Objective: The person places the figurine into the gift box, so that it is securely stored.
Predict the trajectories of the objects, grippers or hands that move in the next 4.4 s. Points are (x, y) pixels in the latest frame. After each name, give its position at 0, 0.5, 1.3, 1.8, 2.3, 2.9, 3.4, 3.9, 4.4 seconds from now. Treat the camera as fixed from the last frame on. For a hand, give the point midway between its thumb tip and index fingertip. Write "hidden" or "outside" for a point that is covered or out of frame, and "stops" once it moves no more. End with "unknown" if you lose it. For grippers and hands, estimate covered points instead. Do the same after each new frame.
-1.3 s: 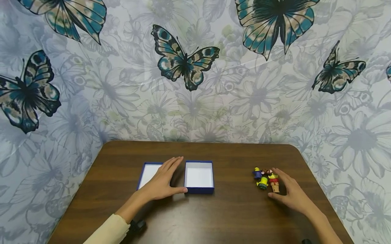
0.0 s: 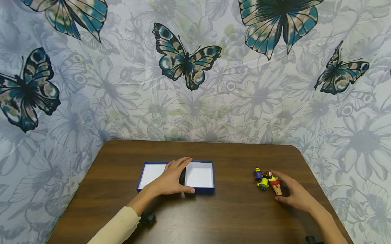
red and tan figurine: (276, 184) (275, 185) (281, 183) (279, 179) (278, 176) (277, 176) (277, 175) (275, 172) (274, 171)
right hand: (267, 185) (268, 186) (271, 184) (273, 181) (271, 177) (270, 176) (270, 177) (269, 176) (268, 174)

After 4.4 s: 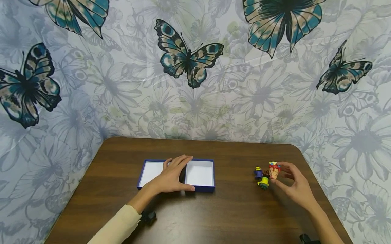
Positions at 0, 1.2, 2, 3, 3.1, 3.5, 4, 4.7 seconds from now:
red and tan figurine: (274, 170) (264, 172) (257, 173) (241, 175) (240, 175) (234, 173) (226, 174) (217, 172)
right hand: (269, 173) (259, 174) (252, 175) (237, 177) (235, 177) (230, 175) (222, 176) (213, 173)

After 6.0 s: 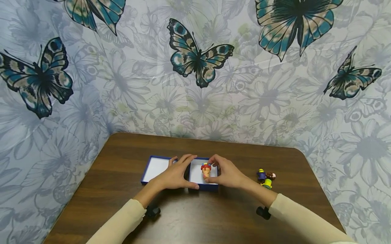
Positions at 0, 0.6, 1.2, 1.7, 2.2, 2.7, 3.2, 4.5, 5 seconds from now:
red and tan figurine: (206, 170) (203, 171) (200, 173) (198, 175) (196, 176) stops
right hand: (202, 172) (198, 173) (195, 173) (194, 175) (193, 177) (194, 176) (196, 170) (232, 170) (249, 174)

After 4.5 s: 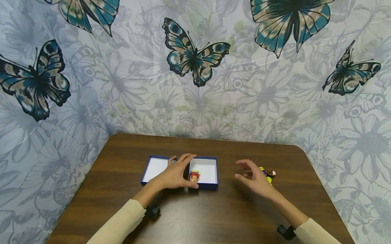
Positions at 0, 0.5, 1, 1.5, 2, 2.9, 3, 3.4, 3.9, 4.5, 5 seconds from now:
yellow minion figurine: (268, 180) (268, 180) (268, 180) (267, 182) (267, 182) (270, 179) (270, 178) (269, 175) (268, 174) (265, 172) (265, 172)
right hand: (230, 169) (248, 172) (259, 176) (261, 179) (260, 182) (261, 179) (261, 178) (262, 175) (260, 174) stops

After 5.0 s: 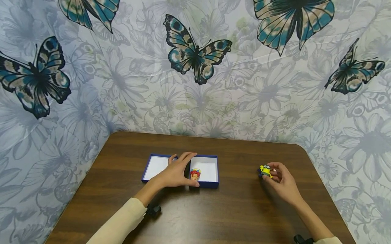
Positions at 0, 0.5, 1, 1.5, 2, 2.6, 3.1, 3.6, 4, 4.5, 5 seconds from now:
yellow minion figurine: (266, 171) (264, 170) (263, 171) (260, 171) (256, 173) (252, 174) (247, 174) (243, 174) (240, 173) (235, 172) (229, 173)
right hand: (261, 171) (260, 172) (259, 172) (255, 171) (251, 174) (246, 175) (242, 175) (238, 174) (235, 173) (230, 173) (224, 173)

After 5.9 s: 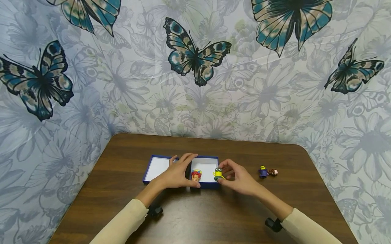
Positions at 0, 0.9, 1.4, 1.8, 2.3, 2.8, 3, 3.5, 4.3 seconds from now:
yellow minion figurine: (218, 174) (213, 171) (211, 171) (210, 171) (207, 174) (205, 175) (205, 176) stops
right hand: (213, 174) (208, 172) (207, 171) (205, 171) (203, 174) stops

